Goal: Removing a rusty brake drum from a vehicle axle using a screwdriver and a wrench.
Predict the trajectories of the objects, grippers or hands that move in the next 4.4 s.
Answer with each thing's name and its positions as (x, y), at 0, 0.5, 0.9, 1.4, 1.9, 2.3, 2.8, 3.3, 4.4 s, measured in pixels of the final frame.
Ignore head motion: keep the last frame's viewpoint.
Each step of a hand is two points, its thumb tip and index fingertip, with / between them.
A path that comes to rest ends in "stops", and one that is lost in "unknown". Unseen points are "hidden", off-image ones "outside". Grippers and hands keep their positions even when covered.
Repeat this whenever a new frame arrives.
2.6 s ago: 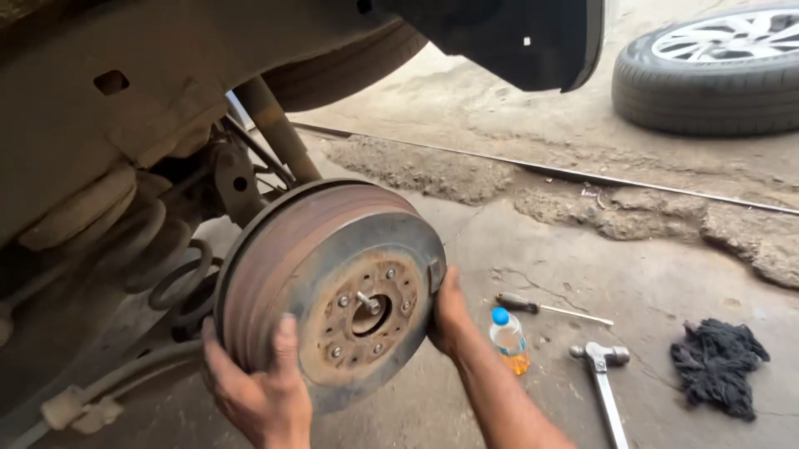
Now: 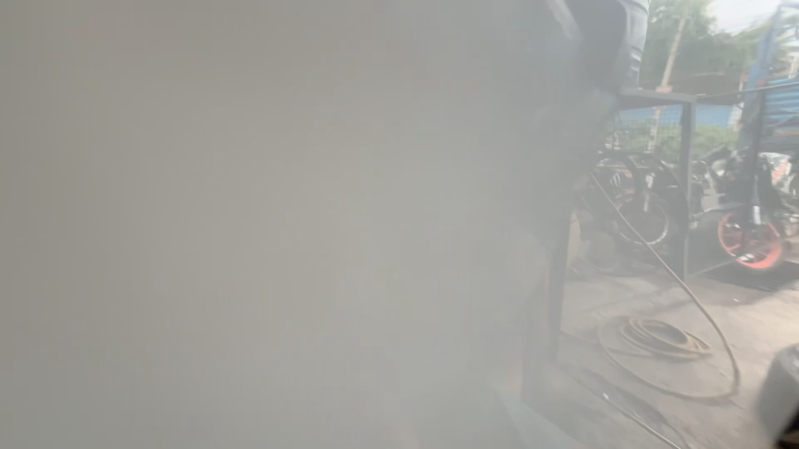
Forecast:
screwdriver with black and orange handle: hidden hidden (677, 363) outside outside outside outside outside outside

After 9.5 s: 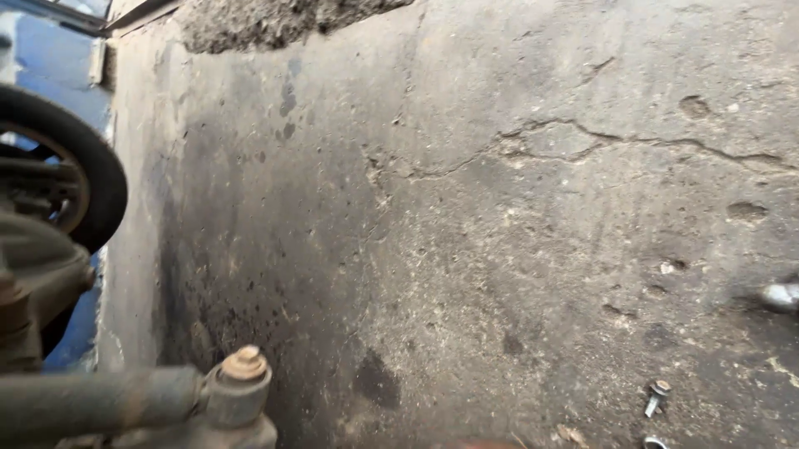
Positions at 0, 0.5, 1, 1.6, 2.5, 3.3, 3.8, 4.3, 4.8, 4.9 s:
screwdriver with black and orange handle: hidden outside outside outside outside hidden hidden hidden (680, 436) (687, 435)

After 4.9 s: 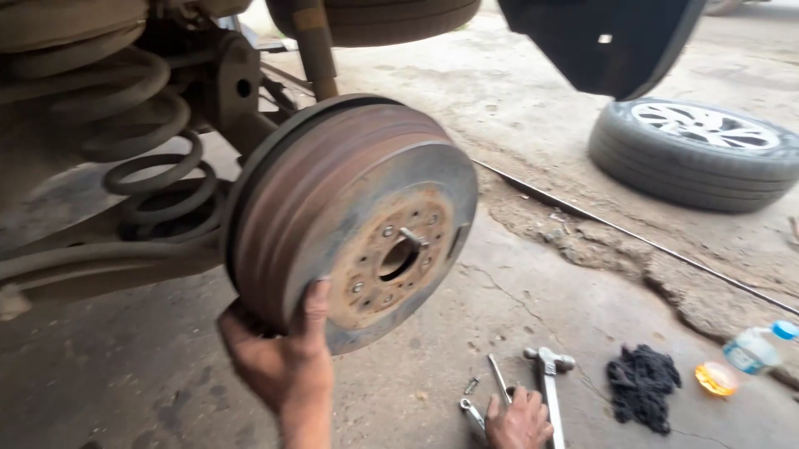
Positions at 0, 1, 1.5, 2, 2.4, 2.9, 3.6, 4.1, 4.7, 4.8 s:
screwdriver with black and orange handle: (506, 393) (516, 368) (524, 347) (499, 217) (459, 163) (489, 212) (515, 176) (491, 54) (514, 73) (499, 85)
rusty brake drum: (356, 227) (371, 192) (365, 202) (387, 176) (363, 183) stops
left hand: (321, 281)/(255, 296) (324, 320)/(254, 312) (333, 324)/(275, 303) unknown

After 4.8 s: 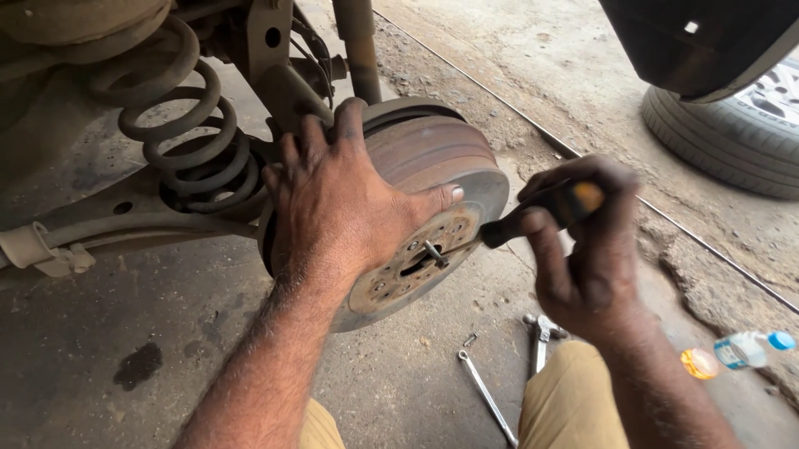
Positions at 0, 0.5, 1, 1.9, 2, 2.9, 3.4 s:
screwdriver with black and orange handle: (512, 226) (479, 253) (506, 252) (496, 272) (504, 257) (555, 292) (530, 283)
rusty brake drum: (399, 222) (411, 222) (434, 203) (427, 222) (436, 207) (424, 226) (432, 225)
left hand: (449, 199)/(349, 95) (467, 208)/(362, 106) (478, 210)/(374, 100) (466, 234)/(378, 101) (463, 231)/(379, 96) (466, 228)/(376, 113) (462, 214)/(384, 111)
right hand: (535, 207)/(574, 177) (506, 226)/(493, 227) (566, 208)/(551, 256) (571, 223)/(545, 253) (575, 240)/(552, 284) (642, 282)/(631, 285) (590, 278)/(586, 280)

